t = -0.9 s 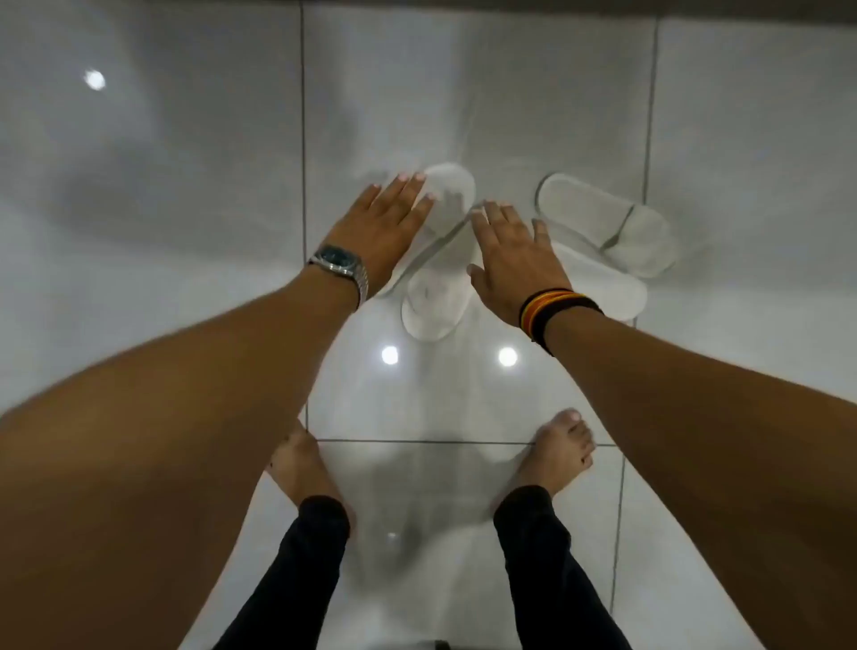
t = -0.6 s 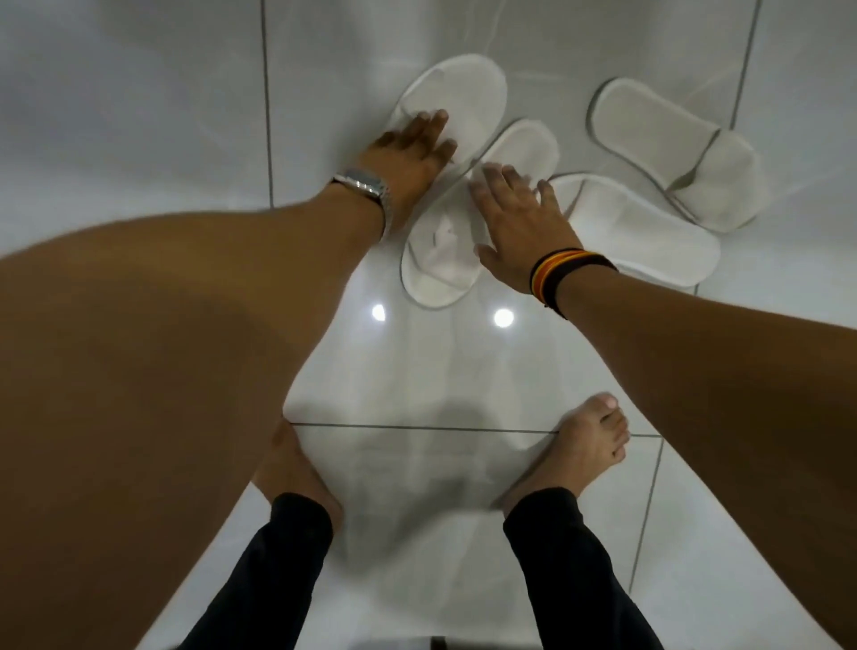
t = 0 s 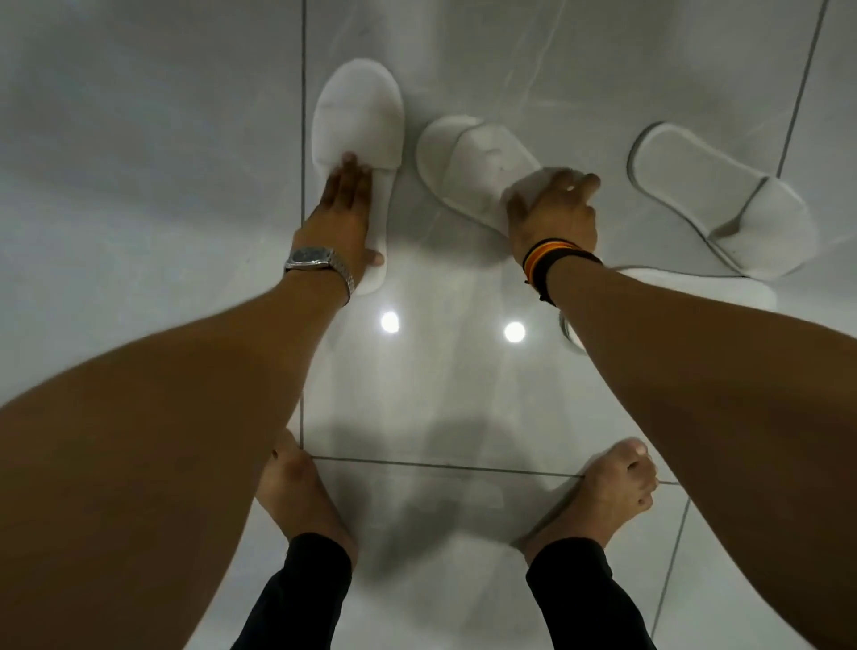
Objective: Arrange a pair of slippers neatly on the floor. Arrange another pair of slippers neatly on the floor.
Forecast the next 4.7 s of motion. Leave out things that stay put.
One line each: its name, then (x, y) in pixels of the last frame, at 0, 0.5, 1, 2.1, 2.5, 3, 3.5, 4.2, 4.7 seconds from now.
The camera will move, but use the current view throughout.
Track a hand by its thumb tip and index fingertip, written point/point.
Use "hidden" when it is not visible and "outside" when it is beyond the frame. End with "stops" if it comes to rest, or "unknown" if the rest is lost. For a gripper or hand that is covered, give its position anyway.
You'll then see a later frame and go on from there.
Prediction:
white slipper: (356, 174) (375, 188) (393, 194) (453, 221) (443, 191) (431, 168) (438, 174) stops
white slipper: (502, 181) (473, 190) (480, 189) (395, 157) (367, 153) (352, 161) stops
white slipper: (676, 292) (676, 292) (676, 292) (676, 292) (676, 292) (676, 292) (676, 292) (651, 251) (732, 218)
white slipper: (723, 201) (723, 201) (723, 201) (723, 201) (723, 201) (723, 201) (723, 201) (821, 267) (786, 236)
left hand: (377, 257)/(358, 165) (399, 273)/(381, 182) (383, 246)/(404, 170) (411, 214)/(364, 207) (324, 202)/(369, 142) (346, 219)/(351, 144) (570, 351)/(619, 303) (638, 300)/(634, 250) (660, 291)/(676, 207)
right hand: (513, 203)/(566, 175) (481, 251)/(481, 201) (458, 272)/(469, 222) (443, 273)/(471, 229) (416, 293)/(438, 217) (427, 270)/(435, 189) (694, 269)/(725, 210) (763, 317)/(778, 271) (757, 286)/(778, 238)

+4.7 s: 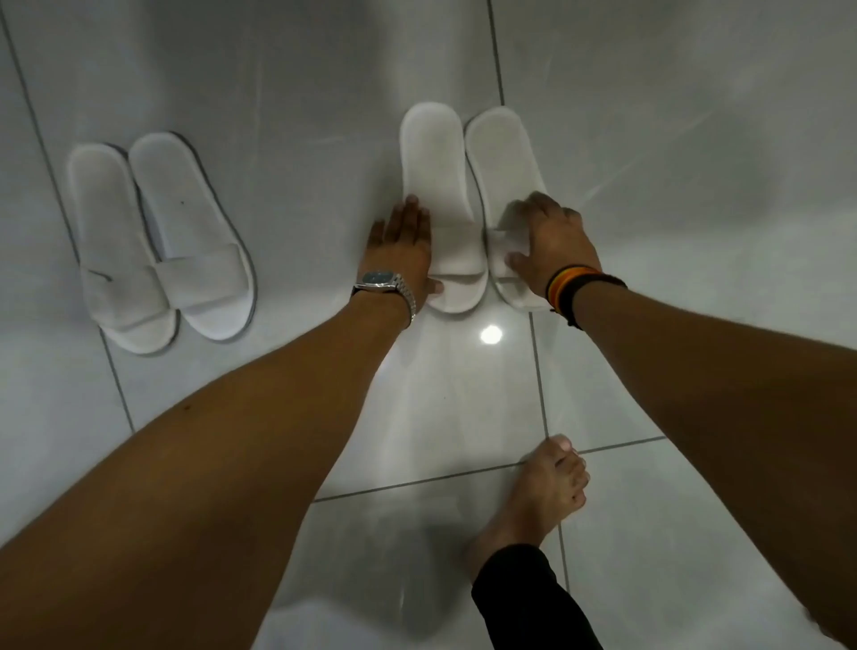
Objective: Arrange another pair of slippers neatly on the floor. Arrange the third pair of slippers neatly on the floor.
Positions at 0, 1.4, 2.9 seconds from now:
white slipper: (194, 236) (97, 262) (13, 275)
white slipper: (118, 248) (63, 266) hidden
white slipper: (442, 208) (318, 217) (448, 195)
white slipper: (513, 208) (363, 288) (525, 182)
left hand: (434, 285)/(417, 207) (75, 343)/(50, 281) (418, 264)/(419, 193)
right hand: (516, 258)/(522, 209) (167, 322)/(124, 281) (526, 272)/(534, 218)

